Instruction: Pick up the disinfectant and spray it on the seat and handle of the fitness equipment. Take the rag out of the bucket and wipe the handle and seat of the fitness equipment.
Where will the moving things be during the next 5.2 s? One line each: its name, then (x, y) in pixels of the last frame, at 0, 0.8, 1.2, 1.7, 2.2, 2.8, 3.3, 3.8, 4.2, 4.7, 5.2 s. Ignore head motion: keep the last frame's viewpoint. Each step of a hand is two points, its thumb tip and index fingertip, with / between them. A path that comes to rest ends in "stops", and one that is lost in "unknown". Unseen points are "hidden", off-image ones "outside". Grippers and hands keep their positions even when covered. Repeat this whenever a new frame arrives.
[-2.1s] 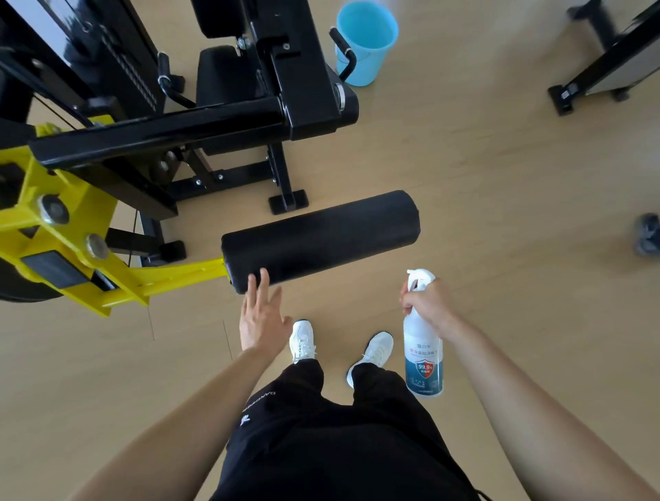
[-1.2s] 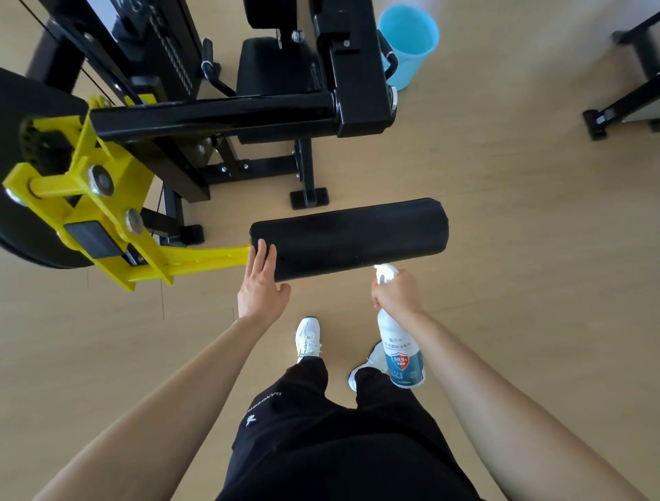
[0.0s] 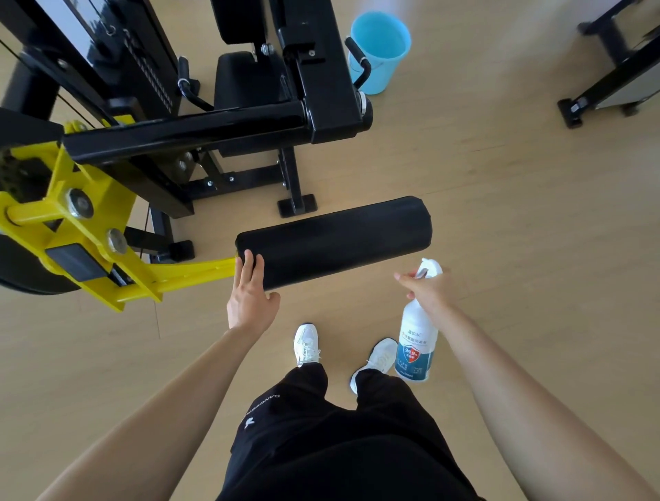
white disinfectant spray bottle: (419, 326) (371, 334) (445, 333) (508, 256) (530, 167) (489, 52) outside (373, 4) (338, 54) (335, 78) (336, 78)
green and white striped rag: hidden hidden hidden hidden hidden (363, 67) (363, 67) (363, 67) (363, 67) (361, 66) (373, 19)
left hand: (269, 293)/(257, 256) (262, 303)/(265, 288) (340, 280)/(347, 273) (501, 254)/(496, 238) (561, 173)/(537, 158) (516, 41)/(495, 34) outside outside (342, 32)/(342, 40) (340, 62)/(340, 66) (360, 19)/(353, 19)
right hand: (396, 272)/(414, 274) (331, 291)/(344, 290) (420, 282)/(424, 279) (536, 211)/(530, 207) (583, 102)/(572, 105) outside/(534, 2) outside outside (382, 40)/(381, 42) (369, 72)/(368, 69) (377, 22)/(374, 18)

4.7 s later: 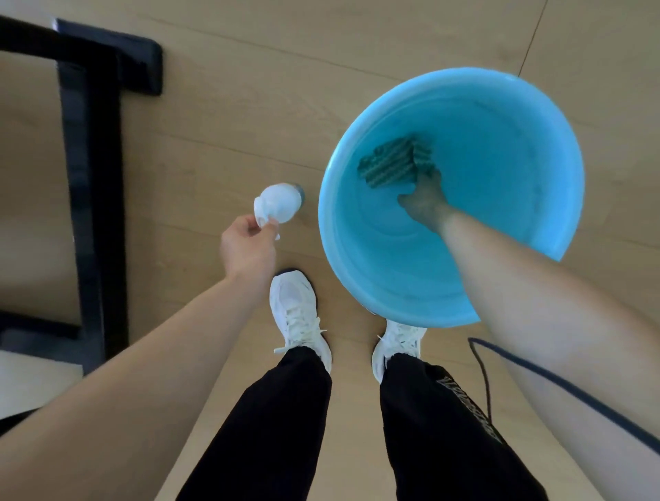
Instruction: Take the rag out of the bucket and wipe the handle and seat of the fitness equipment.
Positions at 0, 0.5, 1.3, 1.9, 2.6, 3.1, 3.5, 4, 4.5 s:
green and white striped rag: (396, 162) (405, 215) hidden hidden hidden hidden hidden hidden hidden
left hand: (269, 218)/(270, 222) (298, 253)/(286, 208) unknown
right hand: (401, 197)/(415, 173) (418, 234)/(418, 211) unknown

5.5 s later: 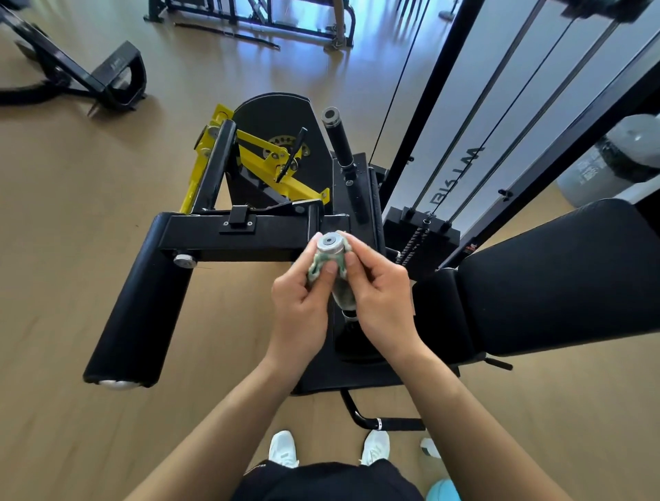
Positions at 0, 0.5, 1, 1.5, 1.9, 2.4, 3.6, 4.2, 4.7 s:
green and white striped rag: (332, 271) (344, 299) (347, 313) (335, 278) (377, 292) (353, 163) (337, 149) (333, 135) (334, 136)
left hand: (330, 265)/(327, 238) (338, 291)/(348, 271) (340, 304)/(347, 283) (332, 265)/(322, 244) (304, 259)/(321, 270) (357, 179)/(343, 155) (329, 147)/(329, 127) (331, 146)/(323, 117) (332, 140)/(326, 114)
right hand: (350, 259)/(345, 236) (359, 283)/(350, 263) (362, 301)/(357, 276) (352, 269)/(345, 241) (385, 256)/(380, 248) (365, 152)/(372, 149) (350, 138)/(342, 125) (343, 136)/(341, 112) (344, 132)/(341, 115)

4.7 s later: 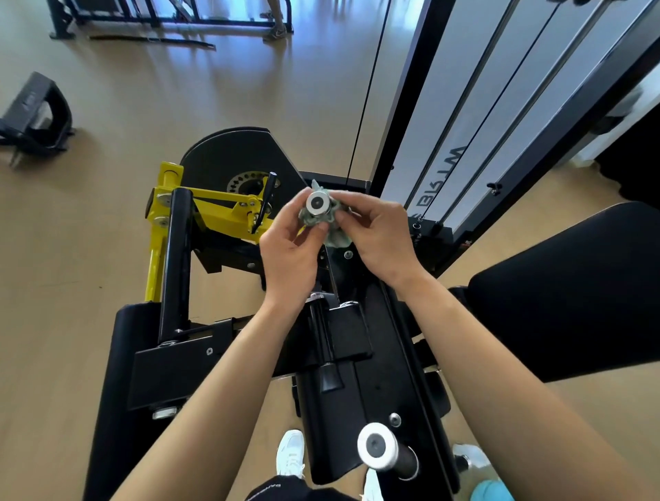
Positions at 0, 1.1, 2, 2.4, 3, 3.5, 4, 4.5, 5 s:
green and white striped rag: (325, 220) (334, 239) (392, 296) (508, 406) (503, 482) (488, 440) (432, 405) (395, 342) (361, 240)
left hand: (324, 226)/(310, 194) (339, 238)/(340, 222) (351, 294)/(346, 273) (349, 449)/(358, 443) outside/(418, 495) (443, 499)/(415, 497) (466, 462)/(458, 450) (427, 425)/(422, 391) (424, 425)/(418, 398)
right hand: (338, 214)/(330, 192) (350, 234)/(338, 214) (418, 271)/(412, 269) (535, 360)/(521, 370) (502, 465)/(486, 450) (499, 433)/(473, 438) (424, 430)/(409, 407) (393, 325)/(381, 334) (373, 215)/(354, 227)

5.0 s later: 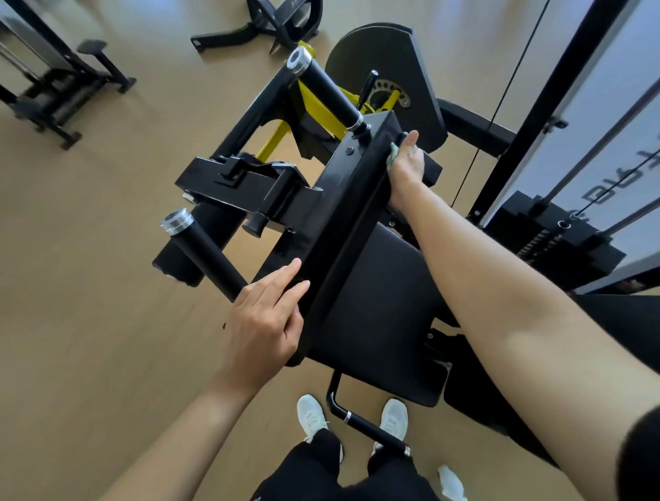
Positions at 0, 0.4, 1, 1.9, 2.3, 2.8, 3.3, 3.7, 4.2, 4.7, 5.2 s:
green and white striped rag: (394, 157) (387, 189) (322, 324) (390, 171) (405, 146) (343, 260) (399, 170) (406, 133) (372, 225) (380, 186) (397, 152)
left hand: (289, 301)/(301, 281) (289, 301)/(301, 281) (263, 291)/(212, 277) (279, 282)/(254, 273) (281, 282)/(256, 277) (277, 281)/(254, 279) stops
right hand: (413, 129)/(399, 143) (376, 193)/(394, 175) (309, 326)/(299, 321) (385, 171)/(410, 162) (392, 148)/(409, 127) (316, 274)/(328, 245) (370, 164)/(387, 148) (385, 130)/(401, 122) (347, 241)/(351, 222) (358, 188)/(375, 161) (378, 164)/(391, 138)

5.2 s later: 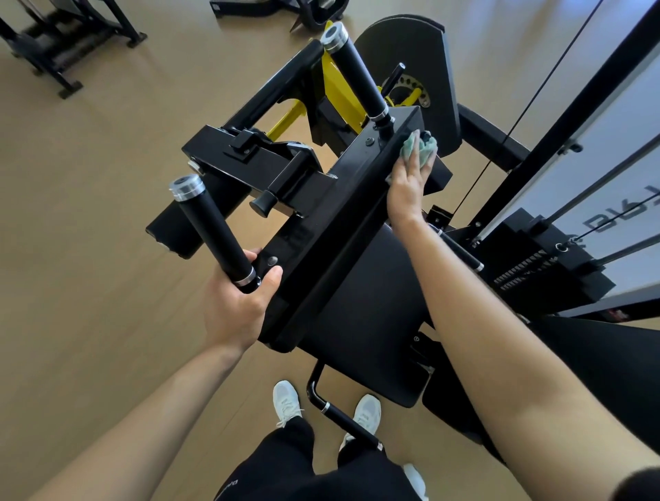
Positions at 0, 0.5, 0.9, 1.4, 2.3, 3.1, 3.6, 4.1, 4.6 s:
green and white striped rag: (418, 150) (329, 272) (316, 291) (265, 348) (251, 339) (245, 325) (287, 339) (348, 266) (424, 170)
left hand: (276, 267)/(260, 258) (276, 266)/(258, 256) (275, 271)/(260, 267) (259, 292)/(257, 282) (234, 320)/(231, 321) (239, 318)/(231, 310) (277, 372)/(285, 353) (316, 334)/(320, 295) (378, 239)/(399, 197)
right hand: (397, 160)/(413, 134) (298, 286)/(319, 251) (290, 290)/(314, 260) (259, 330)/(300, 314) (253, 354)/(277, 349) (253, 343)/(273, 337) (292, 348)/(313, 317) (345, 271)/(351, 251) (418, 171)/(416, 162)

